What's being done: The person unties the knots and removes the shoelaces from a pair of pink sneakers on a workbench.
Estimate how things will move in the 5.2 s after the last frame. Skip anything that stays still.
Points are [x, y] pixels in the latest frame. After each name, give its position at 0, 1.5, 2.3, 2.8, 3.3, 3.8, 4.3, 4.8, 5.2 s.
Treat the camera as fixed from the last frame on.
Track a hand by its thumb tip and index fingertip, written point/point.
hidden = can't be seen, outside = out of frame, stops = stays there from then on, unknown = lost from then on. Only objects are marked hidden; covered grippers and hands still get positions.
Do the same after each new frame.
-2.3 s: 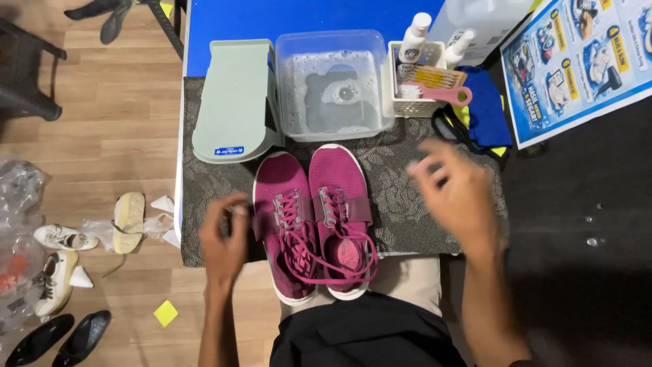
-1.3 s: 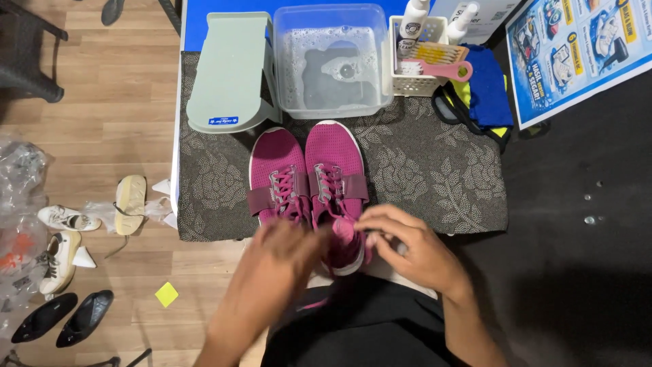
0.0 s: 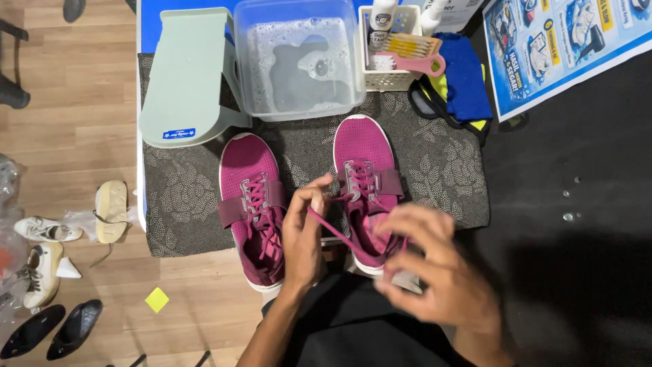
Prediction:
pink sneaker with white sole: [368, 192] [367, 203] [348, 205] [356, 210] [356, 209] [350, 208] [350, 204] [350, 200] [344, 201]
pink shoelace: [351, 219] [371, 194] [361, 206] [386, 217] [390, 214] [380, 214] [396, 200] [396, 200] [369, 197]
left hand: [323, 202]/[319, 212] [334, 234]/[347, 205] [329, 222]/[327, 203] [331, 227]/[328, 207] [331, 221]/[331, 198] [318, 219]/[318, 195] [321, 218]/[320, 193] [335, 206]/[332, 201] [313, 182]/[310, 174]
right hand: [375, 280]/[393, 277] [377, 186]/[379, 196] [386, 219]/[385, 229] [477, 228]/[432, 206] [516, 251]/[492, 242] [492, 254]/[446, 246] [459, 210]/[453, 213] [354, 226]/[374, 214] [375, 218]/[381, 215]

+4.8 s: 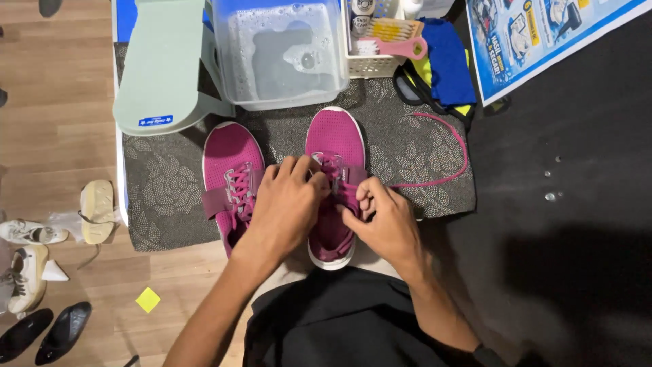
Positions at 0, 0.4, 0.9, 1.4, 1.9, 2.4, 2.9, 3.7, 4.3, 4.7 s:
pink sneaker with white sole: [335, 187] [330, 189] [350, 181] [338, 182] [338, 183] [338, 183] [341, 185] [342, 186] [336, 182] [337, 181]
pink shoelace: [382, 186] [354, 182] [345, 171] [360, 179] [334, 174] [354, 176] [336, 176] [336, 176] [332, 169] [333, 170]
left hand: [321, 193]/[318, 188] [296, 169]/[293, 160] [274, 146]/[261, 149] [332, 184]/[329, 174] [247, 193]/[248, 177] [327, 185]/[323, 183] [147, 146]/[87, 95] [128, 312]/[183, 304] [308, 272]/[311, 260] [317, 256]/[322, 238]
right hand: [341, 213]/[360, 200] [363, 206]/[368, 201] [378, 197]/[385, 195] [368, 198]/[371, 194] [372, 198]/[378, 195] [370, 197]/[375, 194] [373, 196]/[378, 196] [373, 204]/[379, 196] [344, 182]/[347, 170] [344, 183]/[344, 172]

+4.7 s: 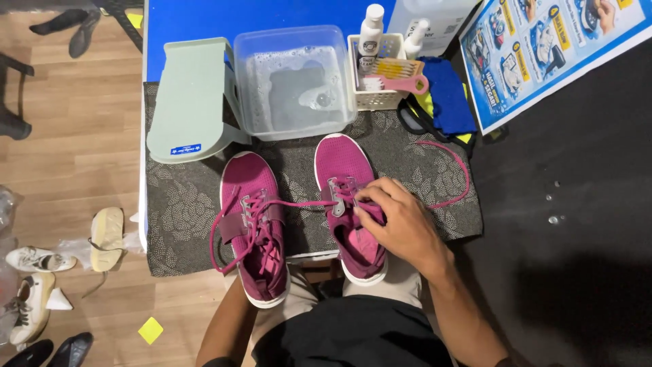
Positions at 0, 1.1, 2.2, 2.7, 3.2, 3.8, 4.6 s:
pink sneaker with white sole: [350, 208] [358, 211] [355, 212] [361, 211] [362, 216] [364, 215] [367, 215]
pink shoelace: [346, 198] [351, 199] [350, 199] [354, 194] [336, 199] [332, 199] [314, 196]
left hand: [327, 283]/[332, 265] [349, 219]/[345, 189] [347, 219]/[340, 208] [354, 204]/[348, 186] [309, 196]/[308, 188] [297, 193]/[301, 193] [266, 195]/[270, 192]
right hand: [357, 210]/[357, 199] [353, 189]/[357, 197] [355, 223]/[370, 217] [386, 209]/[389, 211] [390, 214]/[394, 217] [395, 208]/[396, 214] [394, 210]/[396, 218]

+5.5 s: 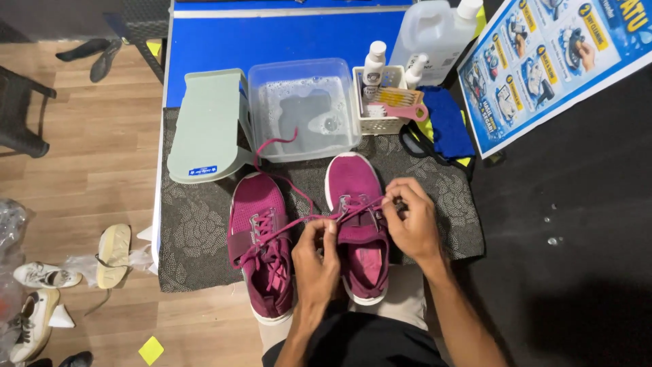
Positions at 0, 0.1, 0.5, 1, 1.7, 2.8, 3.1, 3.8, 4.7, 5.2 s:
pink sneaker with white sole: [359, 227] [360, 228] [357, 228] [359, 227] [348, 228] [354, 225] [362, 221] [381, 212] [366, 218] [357, 221]
pink shoelace: [341, 215] [341, 216] [348, 214] [343, 216] [370, 206] [370, 202] [333, 205] [330, 196] [314, 194] [309, 198]
left hand: [329, 225]/[336, 227] [330, 228]/[336, 227] [325, 228]/[332, 227] [338, 229]/[344, 229] [327, 232]/[326, 222] [358, 216]/[351, 206] [304, 204]/[301, 195] [284, 218]/[279, 205] [333, 237]/[325, 207] [339, 222]/[337, 219]
right hand: [387, 199]/[388, 204] [382, 207]/[380, 208] [399, 191]/[394, 195] [357, 231]/[360, 228] [459, 187]/[457, 180] [375, 214]/[368, 207] [393, 214]/[386, 207] [408, 210]/[403, 204] [394, 218]/[389, 210] [352, 211]/[354, 210]

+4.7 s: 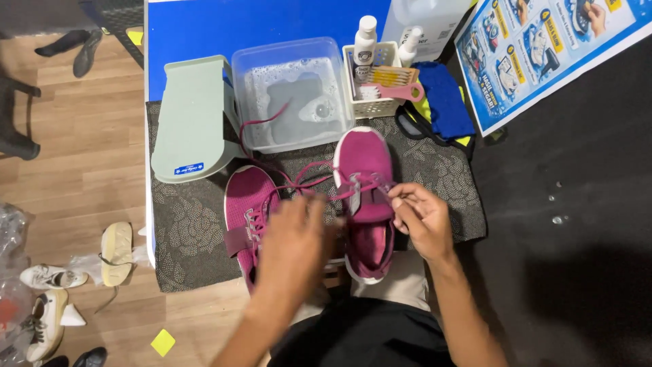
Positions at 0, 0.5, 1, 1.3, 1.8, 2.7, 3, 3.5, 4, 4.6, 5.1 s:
pink sneaker with white sole: [367, 204] [358, 208] [361, 229] [357, 226] [362, 229] [360, 230] [356, 229] [361, 225] stops
pink shoelace: [311, 183] [306, 187] [326, 197] [355, 200] [336, 205] [362, 206] [356, 206] [347, 195] [376, 187] [351, 192] [289, 201]
left hand: [333, 226]/[323, 197] [338, 211]/[336, 207] [334, 226]/[338, 223] [327, 228]/[331, 229] [332, 232]/[335, 230] [331, 233]/[331, 229] [342, 212]/[341, 207] [326, 191]/[324, 187] [360, 199]/[350, 191] [343, 194]/[340, 187] [357, 201]/[359, 191]
right hand: [396, 202]/[390, 195] [352, 198]/[353, 197] [359, 213]/[352, 193] [428, 157]/[426, 153] [375, 199]/[374, 201] [418, 178]/[416, 177] [375, 205]/[375, 192] [382, 212]/[380, 202] stops

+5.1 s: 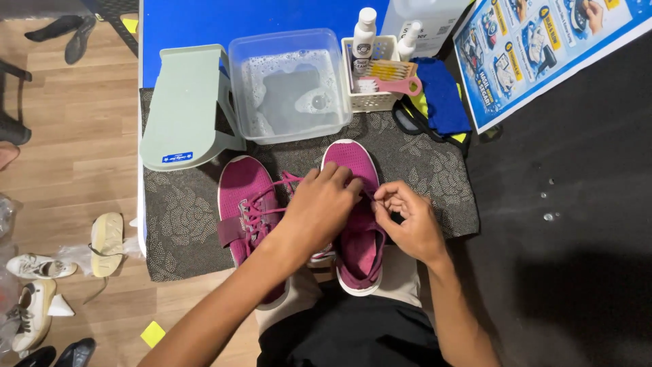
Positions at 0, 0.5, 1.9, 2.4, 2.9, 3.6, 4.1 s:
pink sneaker with white sole: [357, 216] [359, 214] [351, 222] [346, 222] stops
pink shoelace: [285, 194] [300, 198] [317, 198] [387, 189] [373, 188] [543, 166] [368, 187]
left hand: [353, 196]/[356, 186] [213, 231]/[218, 223] [323, 212]/[320, 205] [315, 215]/[314, 201] [318, 215]/[317, 200] [310, 214]/[301, 200] [319, 211]/[310, 192]
right hand: [378, 205]/[376, 195] [384, 203]/[387, 198] [376, 190]/[392, 205] [446, 152]/[456, 151] [394, 183]/[383, 187] [621, 172]/[620, 199] [358, 207]/[353, 195]

